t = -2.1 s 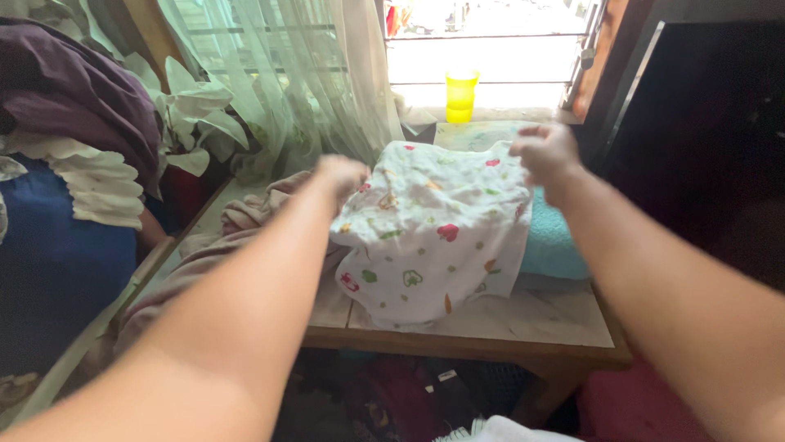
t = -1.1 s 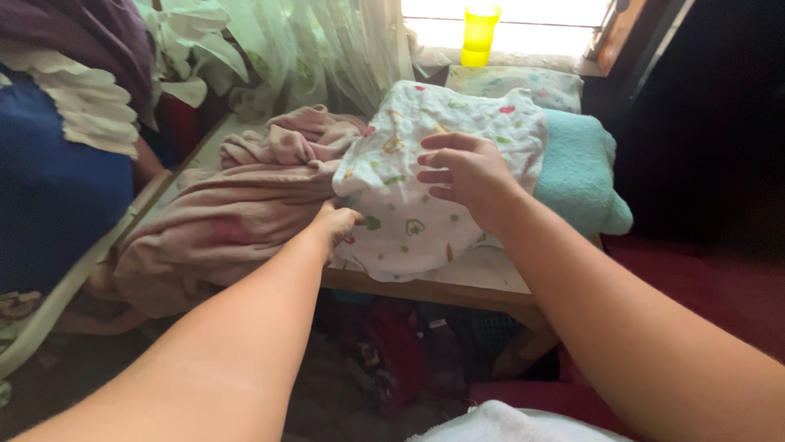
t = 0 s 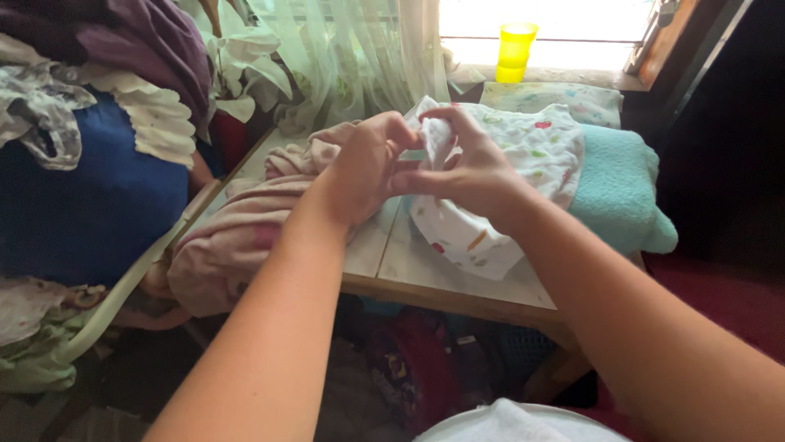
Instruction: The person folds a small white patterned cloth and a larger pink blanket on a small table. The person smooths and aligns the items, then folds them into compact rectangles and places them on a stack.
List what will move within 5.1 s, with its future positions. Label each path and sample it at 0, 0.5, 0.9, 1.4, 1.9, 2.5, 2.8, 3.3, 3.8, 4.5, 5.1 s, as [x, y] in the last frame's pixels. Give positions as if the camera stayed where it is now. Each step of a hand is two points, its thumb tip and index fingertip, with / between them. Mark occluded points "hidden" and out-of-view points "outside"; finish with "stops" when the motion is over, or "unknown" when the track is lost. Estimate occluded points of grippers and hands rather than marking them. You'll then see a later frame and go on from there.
white vegetable-print cloth: [485, 196] [475, 196] [479, 155] [490, 200] [491, 201] [493, 201] [469, 102] [391, 115] [374, 178] [386, 189] [406, 190]
left hand: [406, 126]/[429, 130] [456, 123]/[458, 126] [360, 90]/[358, 87] [442, 104]/[443, 110] [430, 107]/[446, 96] [456, 82]/[432, 85] outside outside outside [341, 3]/outside [283, 52]/[287, 43]
right hand: [411, 176]/[426, 121] [489, 115]/[462, 121] [576, 86]/[566, 80] [456, 100]/[453, 98] [456, 108]/[452, 86] [455, 106]/[464, 92] [457, 114]/[469, 94] [481, 100]/[455, 75] [462, 135]/[461, 100] [456, 149]/[456, 145] [503, 104]/[500, 92]

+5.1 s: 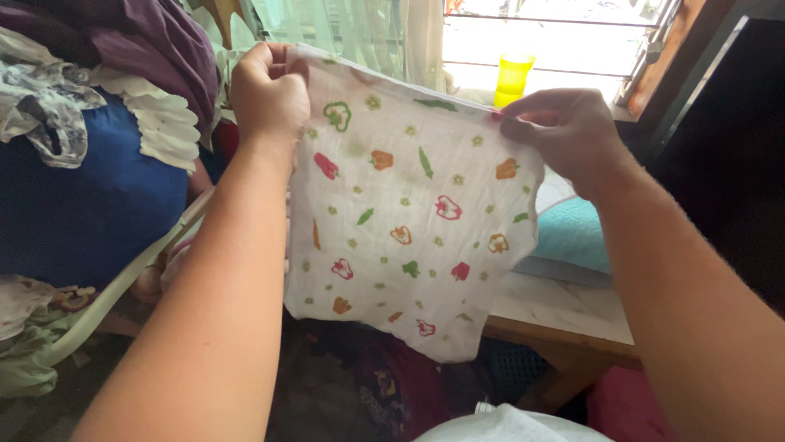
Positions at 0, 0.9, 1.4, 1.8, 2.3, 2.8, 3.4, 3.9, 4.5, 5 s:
white vegetable-print cloth: [411, 206] [436, 248] [423, 231] [428, 230] [443, 216] [454, 211] [550, 188] [558, 182] [534, 207] [533, 212]
left hand: [296, 70]/[300, 62] [440, 143]/[436, 137] [426, 122]/[422, 113] [418, 120]/[415, 114] [333, 55]/[313, 99] [343, 91]/[338, 100] [429, 50]/[425, 59] [467, 60]/[461, 51] [443, 162]/[432, 143] [435, 198]/[408, 206]
right hand: [505, 127]/[503, 116] [479, 151]/[474, 138] [502, 158]/[494, 139] [509, 146]/[507, 135] [599, 104]/[620, 92] [620, 95]/[622, 86] [784, 85]/outside [745, 89]/[745, 91] [586, 165]/[593, 153] [632, 200]/[640, 192]

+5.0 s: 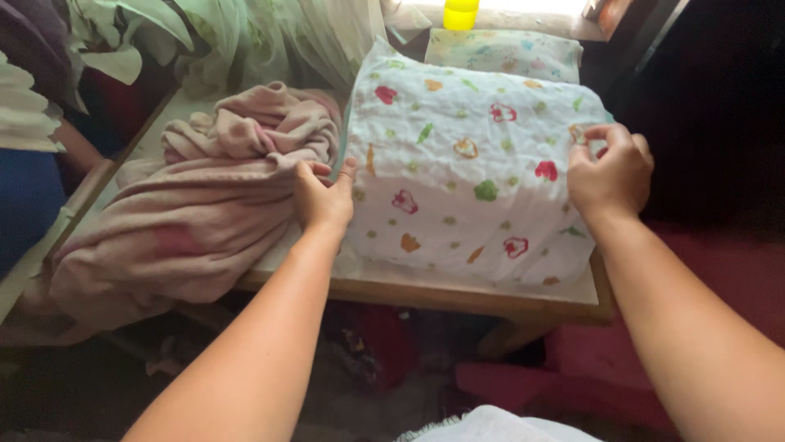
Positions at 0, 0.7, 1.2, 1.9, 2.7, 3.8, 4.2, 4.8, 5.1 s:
white vegetable-print cloth: [472, 172] [483, 179] [488, 182] [489, 127] [474, 141] [574, 97] [571, 27] [512, 37] [502, 105]
left hand: [356, 162]/[324, 174] [363, 264]/[339, 255] [348, 228]/[344, 209] [359, 82]/[356, 85] [353, 115]/[368, 107] [431, 56]/[414, 66] outside [415, 15]/[382, 11] [403, 109]/[381, 93]
right hand: [580, 150]/[589, 139] [571, 280]/[575, 274] [632, 258]/[637, 259] [652, 119]/[651, 112] [613, 132]/[605, 127] [673, 31]/[689, 21] outside [685, 36]/[671, 35] [636, 102]/[647, 100]

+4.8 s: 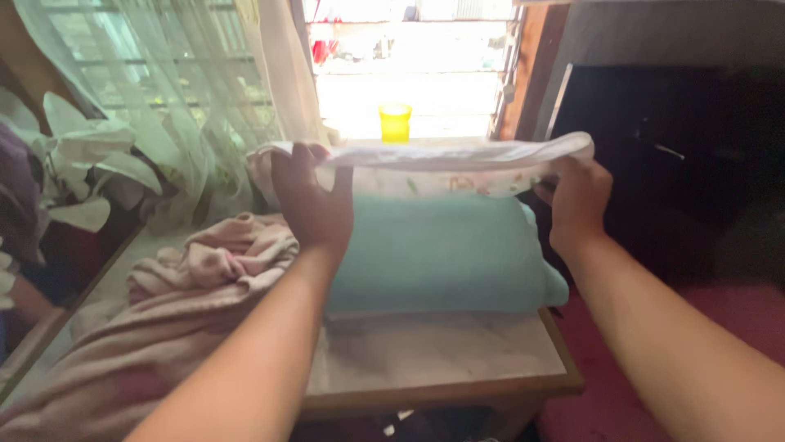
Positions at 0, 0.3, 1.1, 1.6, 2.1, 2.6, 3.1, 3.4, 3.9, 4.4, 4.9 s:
white vegetable-print cloth: [429, 169] [430, 224] [439, 266] [415, 277] [397, 265] [424, 261] [408, 250] [404, 246] [409, 245] [406, 249] [395, 250]
left hand: [348, 161]/[321, 161] [347, 232]/[326, 221] [349, 276]/[322, 256] [283, 258]/[283, 256] [296, 219]/[291, 219] [315, 203]/[302, 182] [475, 262]/[472, 217] [472, 266]/[471, 217] [470, 265]/[469, 213] [467, 262]/[465, 215] [429, 248]/[427, 219]
right hand: [558, 159]/[549, 158] [536, 209]/[546, 206] [587, 239]/[572, 236] [566, 237]/[555, 240] [512, 241]/[499, 244] [537, 241]/[525, 247] [551, 269]/[543, 278] [557, 261]/[545, 271] [536, 214]/[537, 212] [539, 205]/[537, 203] [438, 234]/[443, 220]

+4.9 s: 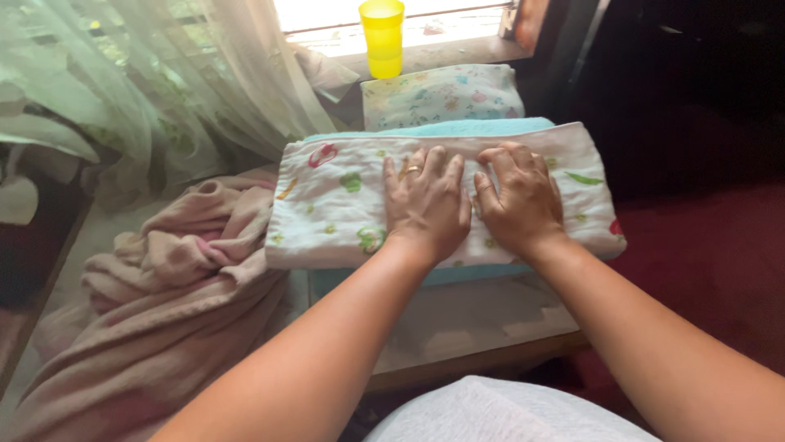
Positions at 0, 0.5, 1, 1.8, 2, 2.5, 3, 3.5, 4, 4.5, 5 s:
white vegetable-print cloth: [442, 200] [442, 200] [442, 200] [442, 200] [442, 200] [442, 200] [418, 220] [432, 195] [434, 101] [428, 123] [427, 171]
left hand: [468, 194]/[459, 156] [348, 179]/[305, 148] [398, 169]/[390, 125] [424, 180]/[401, 139] [420, 179]/[400, 136] [298, 181]/[251, 159] [328, 239]/[339, 254] [339, 220]/[356, 253] outside [370, 117]/[377, 122] [370, 176]/[373, 194]
right hand: [481, 176]/[483, 157] [452, 190]/[465, 149] [414, 171]/[410, 132] [522, 170]/[549, 133] [527, 171]/[556, 135] [513, 169]/[531, 115] [365, 166]/[381, 143] [378, 86]/[369, 93] outside [495, 123]/[493, 121] [498, 172]/[492, 173]

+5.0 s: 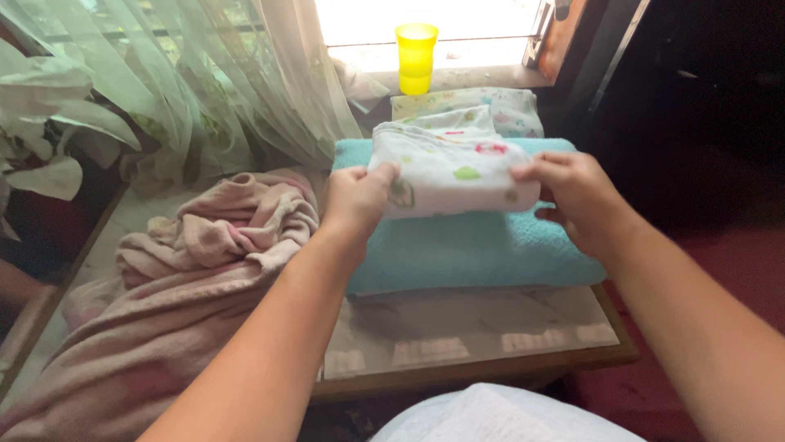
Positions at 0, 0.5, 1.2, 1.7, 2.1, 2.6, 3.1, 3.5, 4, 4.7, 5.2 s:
white vegetable-print cloth: [449, 166] [449, 181] [445, 190] [449, 190] [438, 186] [438, 186] [441, 191] [444, 171] [443, 167] [457, 186] [455, 186]
left hand: [394, 169]/[395, 188] [391, 200]/[378, 229] [390, 207]/[371, 219] [396, 207]/[364, 178] [420, 278]/[434, 174] [415, 284]/[433, 183] [406, 274]/[429, 191] [411, 220]/[414, 182] [380, 202]/[387, 170] [405, 212]/[401, 202] [405, 186]/[387, 200]
right hand: [516, 171]/[510, 173] [523, 195]/[516, 203] [514, 212]/[511, 227] [517, 212]/[526, 208] [458, 271]/[447, 177] [472, 270]/[448, 181] [483, 273]/[447, 194] [496, 216]/[477, 188] [490, 206]/[487, 179] [517, 205]/[511, 201] [510, 194]/[501, 200]

